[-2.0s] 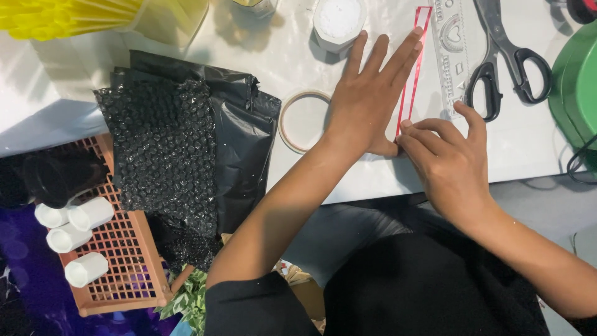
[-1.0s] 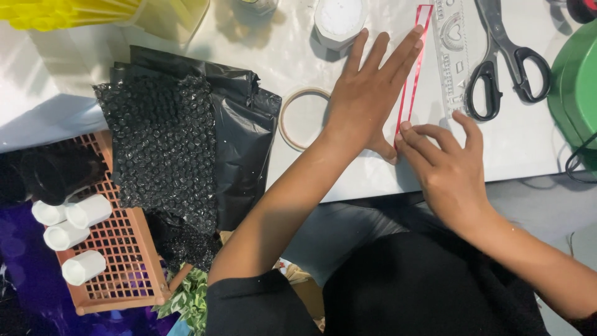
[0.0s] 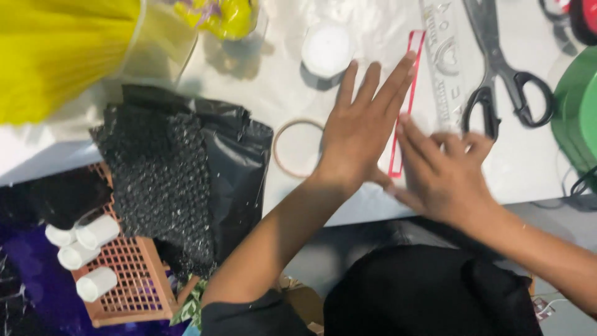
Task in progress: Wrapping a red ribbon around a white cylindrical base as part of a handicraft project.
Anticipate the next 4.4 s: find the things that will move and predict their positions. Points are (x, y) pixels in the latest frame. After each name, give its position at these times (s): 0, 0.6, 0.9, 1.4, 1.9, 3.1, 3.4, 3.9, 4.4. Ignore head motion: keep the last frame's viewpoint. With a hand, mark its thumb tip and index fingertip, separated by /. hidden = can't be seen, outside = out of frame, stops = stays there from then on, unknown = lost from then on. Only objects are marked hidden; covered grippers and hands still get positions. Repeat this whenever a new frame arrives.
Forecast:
red ribbon strip: (407, 104) (407, 104) (407, 104) (407, 104) (389, 169) (421, 124) (415, 130) (418, 132) (408, 138)
white tape backing strip: (406, 104) (406, 104) (406, 104) (406, 104) (388, 171) (420, 124) (415, 130) (417, 132) (407, 140)
left hand: (384, 182)/(410, 70) (400, 128)/(414, 85) (401, 100)/(414, 73) (399, 109)/(410, 62) (419, 112)/(423, 54) (442, 72)/(447, 82) (436, 79)/(442, 87) (439, 83)/(441, 88) (434, 76)/(433, 71)
right hand: (385, 181)/(401, 130) (405, 169)/(417, 121) (394, 185)/(423, 157) (382, 236)/(400, 192) (434, 195)/(438, 189) (449, 37)/(443, 50) (506, 6)/(455, 24) (437, 56)/(442, 58) (438, 62)/(443, 44)

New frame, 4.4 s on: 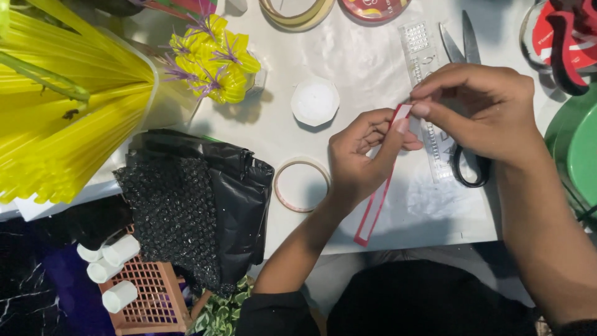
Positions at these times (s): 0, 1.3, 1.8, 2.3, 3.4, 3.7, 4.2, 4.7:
red ribbon strip: (383, 179) (382, 172) (401, 180) (401, 175) (407, 174) (407, 175) (399, 175) (384, 152)
white tape backing strip: (382, 181) (378, 183) (401, 180) (401, 175) (407, 174) (407, 175) (399, 175) (366, 202)
left hand: (404, 125)/(406, 118) (388, 117)/(389, 111) (382, 117)/(382, 110) (385, 118)/(385, 110) (385, 118)/(386, 109) (385, 118)/(386, 107) (384, 118)/(385, 107) (384, 115)/(392, 113)
right hand: (413, 108)/(416, 92) (394, 112)/(410, 104) (393, 110)/(405, 101) (392, 107)/(403, 101) (396, 110)/(402, 103) (395, 110)/(404, 104) (390, 109)/(405, 102) (395, 102)/(404, 102)

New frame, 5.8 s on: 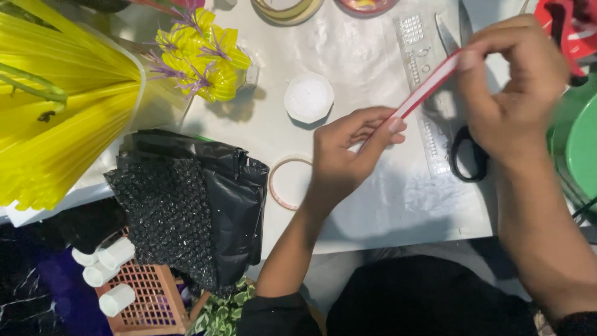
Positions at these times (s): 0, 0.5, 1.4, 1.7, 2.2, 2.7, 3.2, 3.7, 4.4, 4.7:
red ribbon strip: (417, 97) (394, 127) (464, 155) (462, 159) (471, 160) (472, 154) (491, 155) (541, 159) (551, 161) (548, 162)
white tape backing strip: (417, 95) (394, 127) (464, 155) (462, 159) (471, 160) (472, 154) (491, 155) (541, 159) (551, 161) (548, 162)
left hand: (394, 126)/(398, 117) (364, 92)/(360, 96) (460, 66)/(458, 73) (456, 36)/(449, 54) (457, 39)/(455, 48) (454, 29)/(447, 38) (472, 27)/(464, 27) (475, 25)/(472, 23) (481, 23)/(477, 23) (473, 28)/(470, 21)
right hand: (469, 45)/(473, 56) (450, 191)/(445, 185) (492, 63)/(471, 83) (479, 34)/(470, 47) (487, 35)/(477, 31) (474, 46)/(491, 18) (480, 49)/(502, 15) (475, 41)/(505, 11) (474, 40)/(502, 17) (474, 35)/(499, 15)

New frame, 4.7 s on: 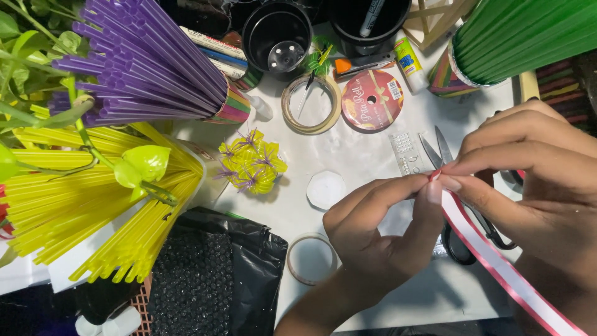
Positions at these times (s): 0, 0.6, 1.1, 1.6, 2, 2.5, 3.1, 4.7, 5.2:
red ribbon strip: (490, 259) (487, 259) (486, 259) (491, 258) (489, 258) (468, 256) (484, 252) (416, 209) (422, 186)
white tape backing strip: (490, 259) (487, 259) (486, 259) (491, 259) (488, 259) (467, 256) (483, 252) (421, 215) (477, 222)
left hand: (433, 184)/(432, 178) (435, 184)/(433, 178) (434, 182)/(437, 178) (432, 184)/(433, 176) (433, 184)/(436, 174) (410, 182)/(414, 186) (409, 184)/(413, 180) (382, 161)/(390, 163) (340, 129)/(354, 131)
right hand: (438, 172)/(450, 165) (441, 175)/(452, 168) (445, 176)/(452, 168) (443, 175)/(454, 168) (439, 180)/(454, 170) (441, 188)/(440, 179) (438, 194)/(436, 178) (439, 195)/(429, 187) (529, 226)/(565, 258)

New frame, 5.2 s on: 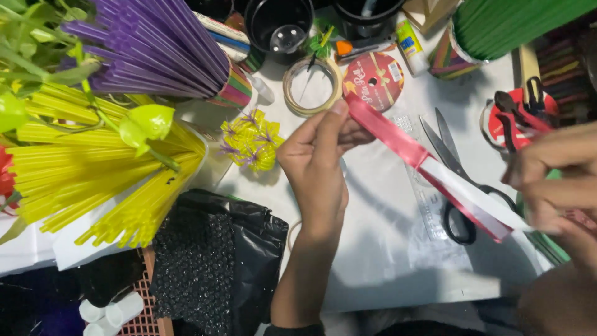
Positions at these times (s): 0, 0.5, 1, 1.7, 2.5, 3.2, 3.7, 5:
red ribbon strip: (420, 161) (396, 137) (378, 142) (412, 198) (426, 247) (441, 282) (440, 273) outside
white tape backing strip: (474, 197) (530, 169) (559, 155) (466, 129) stops
white cylindrical base: (327, 172) (327, 172) (327, 172) (327, 172) (327, 172) (327, 172) (324, 174) (391, 225)
left hand: (339, 107)/(352, 109) (302, 100)/(315, 96) (327, 102)/(341, 106) (407, 141)/(414, 143) (454, 199)/(462, 201) (352, 195)/(360, 163) (342, 185)/(305, 155) (407, 255)/(393, 189)

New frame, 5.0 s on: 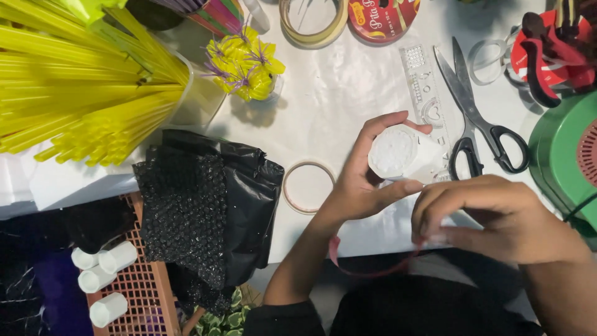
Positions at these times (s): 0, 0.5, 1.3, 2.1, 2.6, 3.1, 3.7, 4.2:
red ribbon strip: (368, 273) (379, 223) (389, 205) (391, 205) (392, 203) (393, 201) (395, 198) (390, 156)
white cylindrical base: (401, 155) (394, 154) (395, 153) (397, 152) (397, 151) (397, 149) (397, 144) (392, 100)
left hand: (417, 185)/(405, 117) (421, 183)/(399, 124) (426, 187)/(402, 125) (428, 185)/(403, 124) (427, 185)/(404, 124) (425, 180)/(402, 123) (426, 177)/(402, 121) (416, 134)/(390, 84)
right hand: (426, 238)/(425, 235) (434, 197)/(434, 185) (427, 173)/(437, 166) (423, 175)/(440, 164) (419, 173)/(440, 165) (419, 165)/(437, 161) (415, 165)/(431, 155) (408, 122)/(418, 109)

